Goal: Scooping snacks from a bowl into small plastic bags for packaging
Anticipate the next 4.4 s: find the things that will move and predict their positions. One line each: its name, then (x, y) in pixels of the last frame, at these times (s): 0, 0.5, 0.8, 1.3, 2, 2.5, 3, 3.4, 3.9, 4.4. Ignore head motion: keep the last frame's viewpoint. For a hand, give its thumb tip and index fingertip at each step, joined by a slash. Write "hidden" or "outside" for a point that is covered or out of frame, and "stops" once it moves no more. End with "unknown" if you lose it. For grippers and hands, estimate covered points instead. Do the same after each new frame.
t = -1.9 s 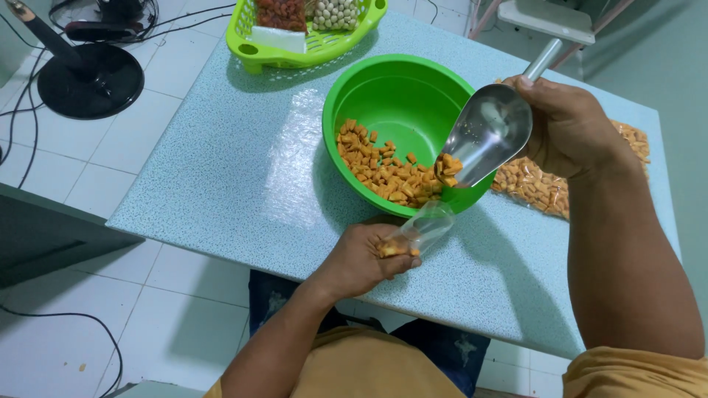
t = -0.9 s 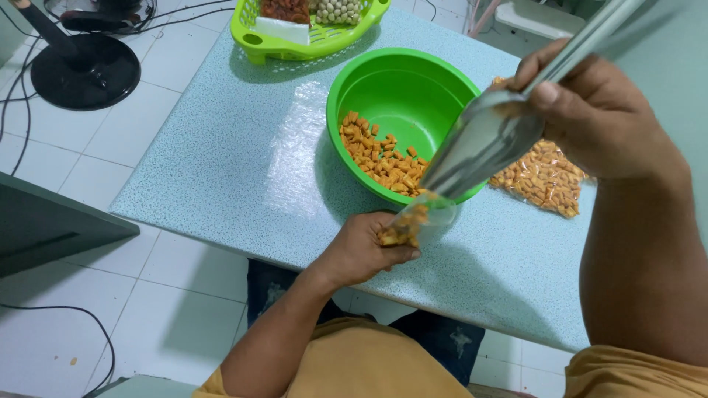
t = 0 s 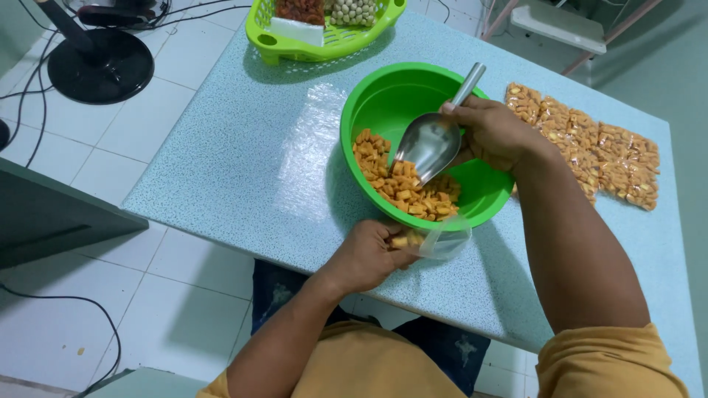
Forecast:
metal scoop: (430, 144) (478, 125) (485, 130) (488, 134) (513, 143) (488, 121) (423, 143) (451, 124) (454, 138) (458, 132)
small clear plastic snack bag: (429, 239) (420, 229) (421, 231) (422, 227) (420, 225) (423, 226) (416, 219) stops
left hand: (418, 254)/(421, 240) (420, 247)/(421, 232) (423, 249)/(424, 236) (426, 248)/(423, 243) (427, 252)/(425, 245) (427, 255)/(422, 245) (422, 246)/(417, 223) (423, 245)/(414, 218) (426, 245)/(418, 221) (426, 247)/(418, 230)
right hand: (448, 106)/(441, 113) (518, 86)/(500, 103) (528, 93)/(510, 109) (528, 99)/(510, 114) (552, 91)/(529, 96) (531, 76)/(518, 76) (438, 102)/(437, 108) (477, 90)/(471, 101) (482, 99)/(473, 104) (489, 96)/(475, 106)

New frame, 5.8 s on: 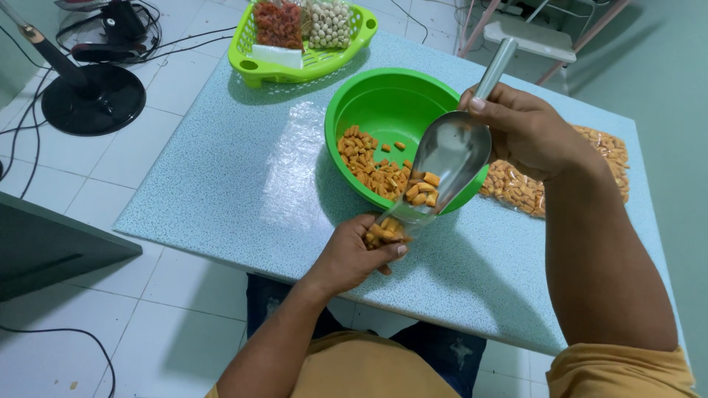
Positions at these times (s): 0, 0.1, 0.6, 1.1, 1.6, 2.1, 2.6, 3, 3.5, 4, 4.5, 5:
metal scoop: (454, 153) (453, 158) (442, 126) (407, 145) (406, 158) (446, 143) (463, 134) (467, 135) (471, 149) (463, 180) (418, 161) (421, 144)
small clear plastic snack bag: (394, 224) (394, 225) (404, 230) (401, 227) (403, 232) (405, 244) (391, 231) (384, 234) (394, 239) (394, 241) (392, 235) (391, 219)
left hand: (405, 250)/(400, 235) (405, 250)/(402, 235) (407, 255)/(404, 241) (405, 245)/(402, 241) (399, 250)/(402, 240) (402, 265)/(405, 251) (400, 251)/(398, 245) (391, 250)/(390, 243) (403, 255)/(406, 247) (403, 257)/(400, 252) (397, 253)/(396, 243) (397, 235)/(397, 221)
right hand: (471, 106)/(462, 111) (469, 113)/(460, 115) (469, 84)/(462, 84) (419, 107)/(418, 112) (414, 121)/(414, 125) (470, 106)/(461, 116) (506, 103)/(496, 115) (504, 102)/(492, 115) (497, 106)/(486, 112) (500, 155)/(484, 143) (440, 185)/(416, 160) (441, 162)/(422, 142)

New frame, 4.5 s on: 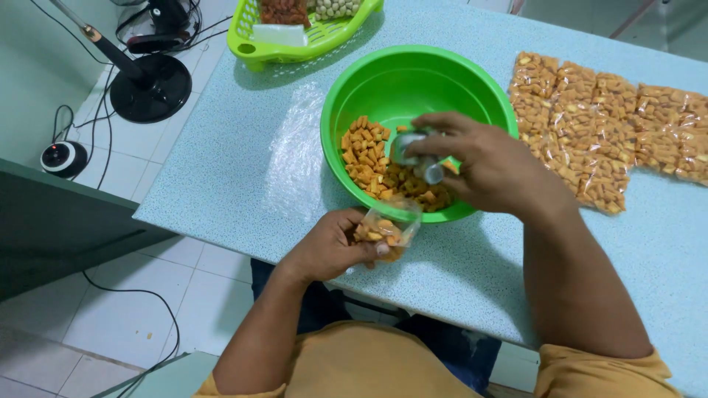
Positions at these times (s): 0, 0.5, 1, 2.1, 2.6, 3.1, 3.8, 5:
metal scoop: (412, 150) (407, 132) (422, 113) stops
small clear plastic snack bag: (385, 231) (381, 214) (392, 224) (413, 220) (421, 231) (422, 235) (406, 222) (423, 232)
left hand: (388, 252)/(391, 239) (386, 233)/(389, 217) (402, 242)/(410, 239) (420, 253)/(423, 226) (422, 260)/(424, 235) (422, 263)/(423, 240) (417, 244)/(414, 226) (424, 263)/(424, 245)
right hand: (437, 177)/(408, 149) (431, 154)/(408, 130) (406, 228)/(402, 221) (475, 206)/(483, 206) (443, 210)/(436, 197) (442, 209)/(427, 210) (432, 221)/(425, 211) (475, 161)/(474, 152)

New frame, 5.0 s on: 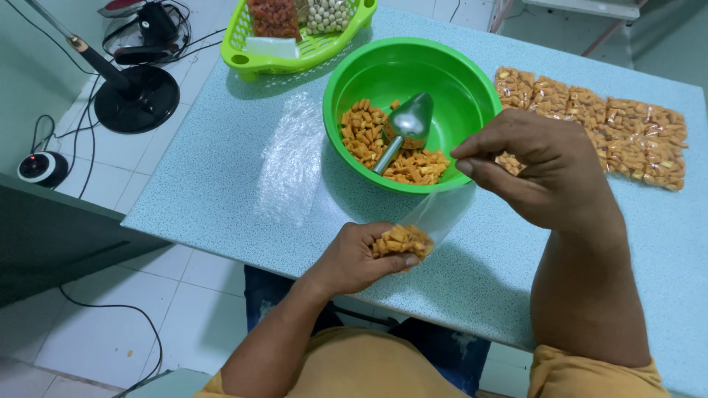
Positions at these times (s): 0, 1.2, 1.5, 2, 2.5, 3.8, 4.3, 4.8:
small clear plastic snack bag: (412, 233) (399, 230) (395, 232) (398, 235) (396, 240) (392, 240) (399, 238) (418, 241)
left hand: (413, 264)/(413, 247) (411, 257)/(402, 241) (409, 257)/(405, 240) (409, 260)/(408, 239) (410, 261)/(411, 235) (408, 261)/(413, 238) (408, 265)/(417, 245) (425, 271)/(431, 226)
right hand: (458, 163)/(457, 155) (430, 190)/(408, 176) (411, 226)/(400, 184) (423, 202)/(419, 171) (390, 223)/(390, 205) (391, 209)/(387, 204) (440, 193)/(447, 161) (440, 240)/(442, 238)

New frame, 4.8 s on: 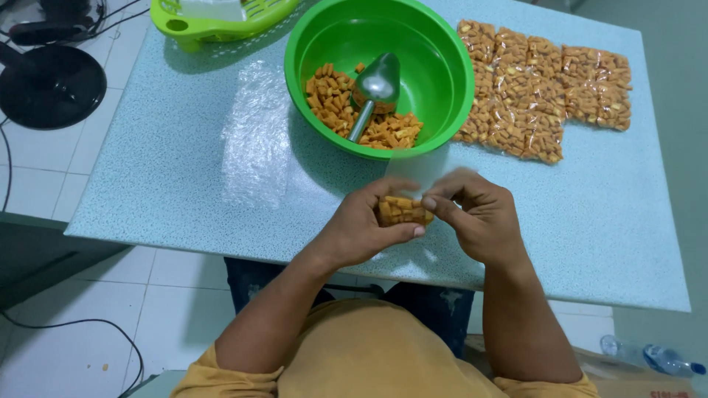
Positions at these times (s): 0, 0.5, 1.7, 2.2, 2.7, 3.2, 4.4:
small clear plastic snack bag: (407, 203) (418, 206) (419, 209) (423, 213) (426, 216) (434, 227) (406, 225)
left hand: (417, 232)/(418, 187) (413, 232)/(416, 204) (409, 230)/(414, 202) (414, 229)/(418, 200) (415, 227)/(420, 202) (435, 215)/(439, 202) (399, 247)/(403, 237)
right hand: (428, 199)/(430, 197) (424, 233)/(423, 207) (419, 226)/(427, 210) (422, 234)/(428, 211) (427, 236)/(432, 211) (477, 210)/(471, 202) (434, 251)/(425, 246)

